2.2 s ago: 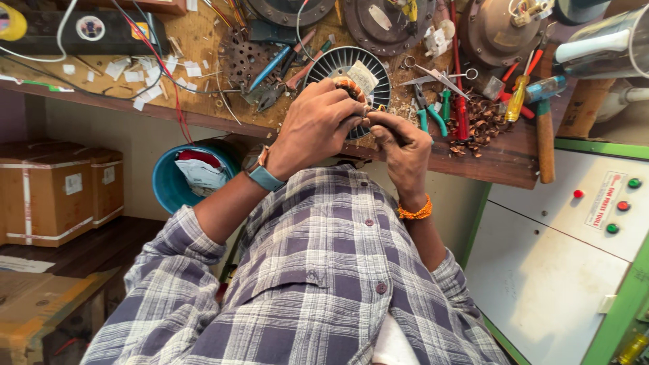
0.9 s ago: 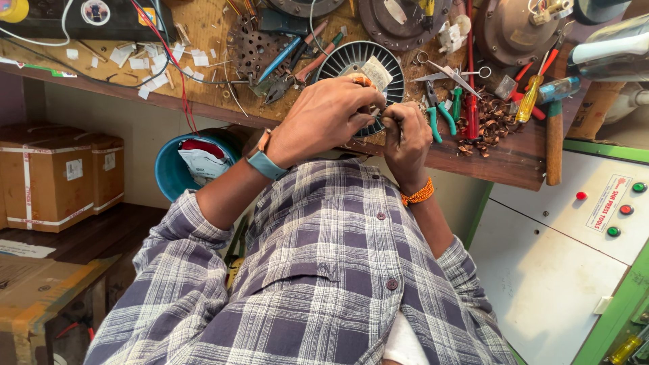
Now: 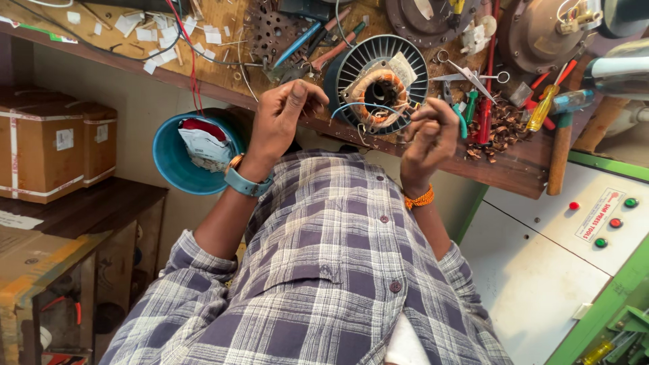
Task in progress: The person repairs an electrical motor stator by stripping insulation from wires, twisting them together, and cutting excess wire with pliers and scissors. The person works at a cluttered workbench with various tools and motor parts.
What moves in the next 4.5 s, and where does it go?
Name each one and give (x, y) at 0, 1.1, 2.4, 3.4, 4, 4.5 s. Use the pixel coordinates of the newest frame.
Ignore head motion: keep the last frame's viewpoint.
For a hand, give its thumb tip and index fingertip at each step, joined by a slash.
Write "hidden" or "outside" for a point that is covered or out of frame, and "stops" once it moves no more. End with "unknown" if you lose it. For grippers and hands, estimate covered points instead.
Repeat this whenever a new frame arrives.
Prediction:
copper-wound motor stator with lead wires: (380, 96) (380, 96) (383, 52) (377, 54) (377, 62) (377, 66)
teal-handled wire cutter pliers: (452, 109) (458, 104) hidden (499, 137) stops
left hand: (300, 85)/(321, 104) (302, 122)/(306, 122) (398, 95)/(390, 87) (422, 111)/(414, 107) (426, 120)/(415, 120) (424, 121)/(413, 120)
right hand: (430, 116)/(426, 101) (458, 119)/(450, 115) (425, 87)/(416, 81) (425, 88)/(420, 94) (426, 91)/(424, 84) (423, 92)/(411, 87)

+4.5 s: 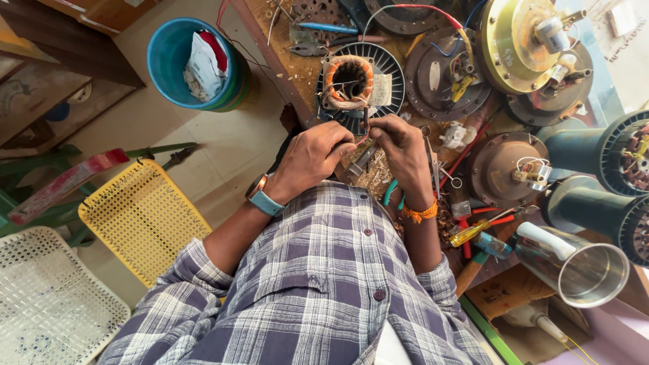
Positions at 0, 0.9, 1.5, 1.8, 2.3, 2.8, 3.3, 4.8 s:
copper-wound motor stator with lead wires: (348, 82) (346, 91) stops
left hand: (354, 148)/(348, 142) (360, 149)/(357, 143) (359, 154)/(363, 146) (360, 155)/(361, 148) (359, 148)/(359, 142) (357, 149)/(359, 145) (351, 166)/(354, 159) (352, 137)/(357, 131)
right hand: (370, 130)/(365, 121) (367, 135)/(371, 137) (369, 141)/(377, 146) (371, 135)/(377, 144) (369, 142)/(369, 139) (372, 134)/(368, 142) (402, 141)/(389, 137) (351, 150)/(367, 138)

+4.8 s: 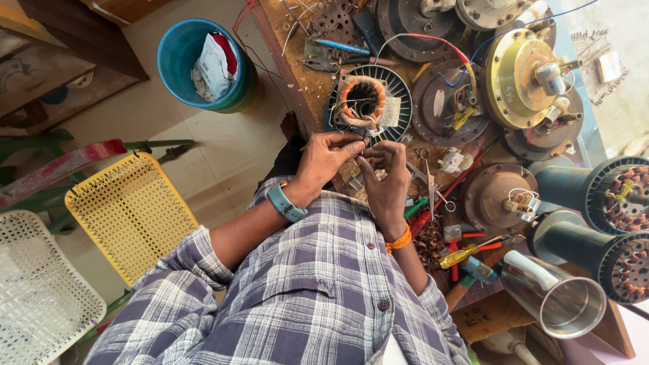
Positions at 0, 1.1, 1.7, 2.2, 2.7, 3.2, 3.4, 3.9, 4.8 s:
right hand: (358, 157)/(376, 146) (356, 159)/(360, 147) (363, 153)/(362, 147) (373, 148)/(367, 146) (374, 149)/(368, 145) (375, 147)/(367, 145) (375, 148)/(367, 146) (372, 153)/(367, 151) (366, 160)/(362, 155)

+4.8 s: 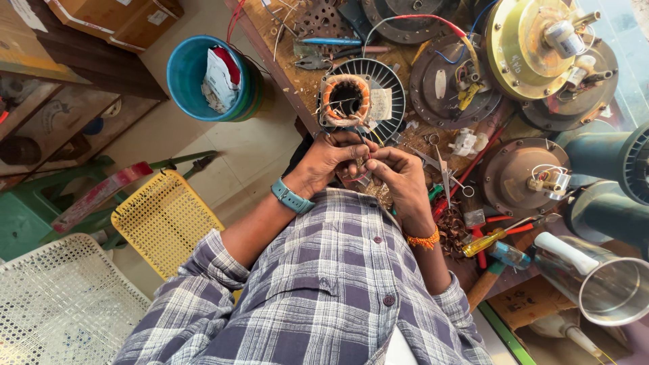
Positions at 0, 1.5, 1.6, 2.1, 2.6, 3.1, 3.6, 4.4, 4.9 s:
copper-wound motor stator with lead wires: (346, 100) (348, 100) (349, 99) (350, 100) (350, 98) (350, 92) (352, 86) stops
teal-handled wire cutter pliers: (391, 205) (391, 205) (391, 205) (391, 205) (391, 205) (391, 205) (413, 176) (413, 182) (387, 181)
left hand: (363, 148)/(368, 147) (360, 141)/(366, 143) (360, 143)/(365, 145) (362, 143)/(369, 142) (368, 152)/(376, 142) (355, 139)/(366, 137) (356, 138)/(362, 136) (368, 140)/(380, 139) (369, 142)/(375, 145)
right hand: (370, 162)/(365, 158) (364, 162)/(369, 160) (364, 163)/(369, 161) (366, 159)/(373, 161) (396, 151)/(386, 158) (433, 153)/(426, 157) (399, 188)/(430, 161) (436, 216)/(453, 175) (414, 199)/(420, 158)

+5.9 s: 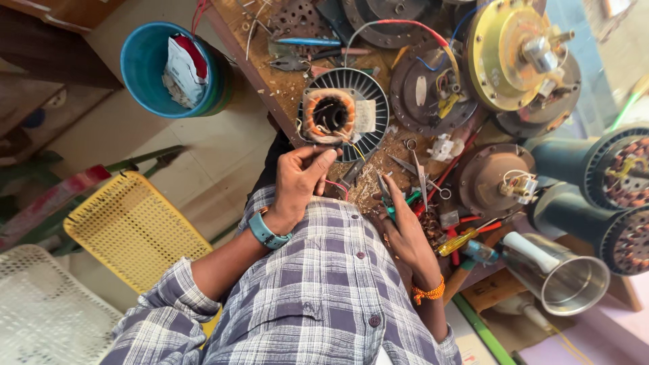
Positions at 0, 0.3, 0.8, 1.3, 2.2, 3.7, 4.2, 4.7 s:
teal-handled wire cutter pliers: (388, 201) (443, 195) (412, 194) (363, 186) (263, 183) (232, 162) (240, 164) (240, 163)
left hand: (332, 154)/(341, 155) (330, 152)/(337, 154) (335, 153)/(334, 160) (341, 155)/(350, 161) (351, 162)/(352, 162) (347, 161)/(347, 159) (346, 159)/(346, 160) (344, 162)/(342, 160)
right hand: (384, 219)/(387, 176) (393, 208)/(401, 167) (393, 211)/(399, 174) (380, 210)/(382, 185) (379, 203)/(380, 170) (376, 192)/(366, 158) (362, 192)/(365, 161) (371, 188)/(364, 157)

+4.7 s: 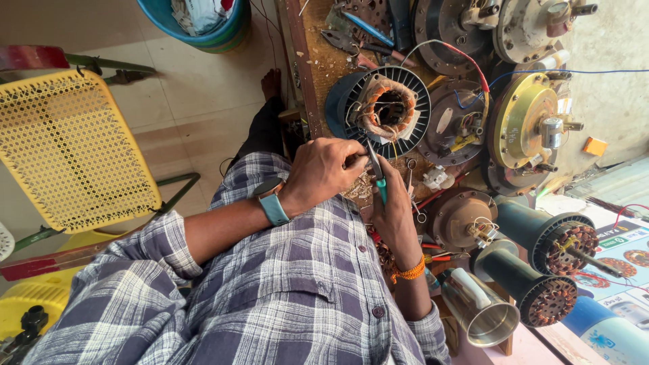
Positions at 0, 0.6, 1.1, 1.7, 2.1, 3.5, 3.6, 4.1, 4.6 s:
right hand: (375, 188)/(380, 156) (370, 196)/(377, 173) (378, 191)/(381, 164) (367, 189)/(377, 169) (377, 190)/(384, 161) (375, 181)/(383, 163) (371, 178)/(380, 163) (381, 188)/(384, 157) (384, 184)/(389, 158)

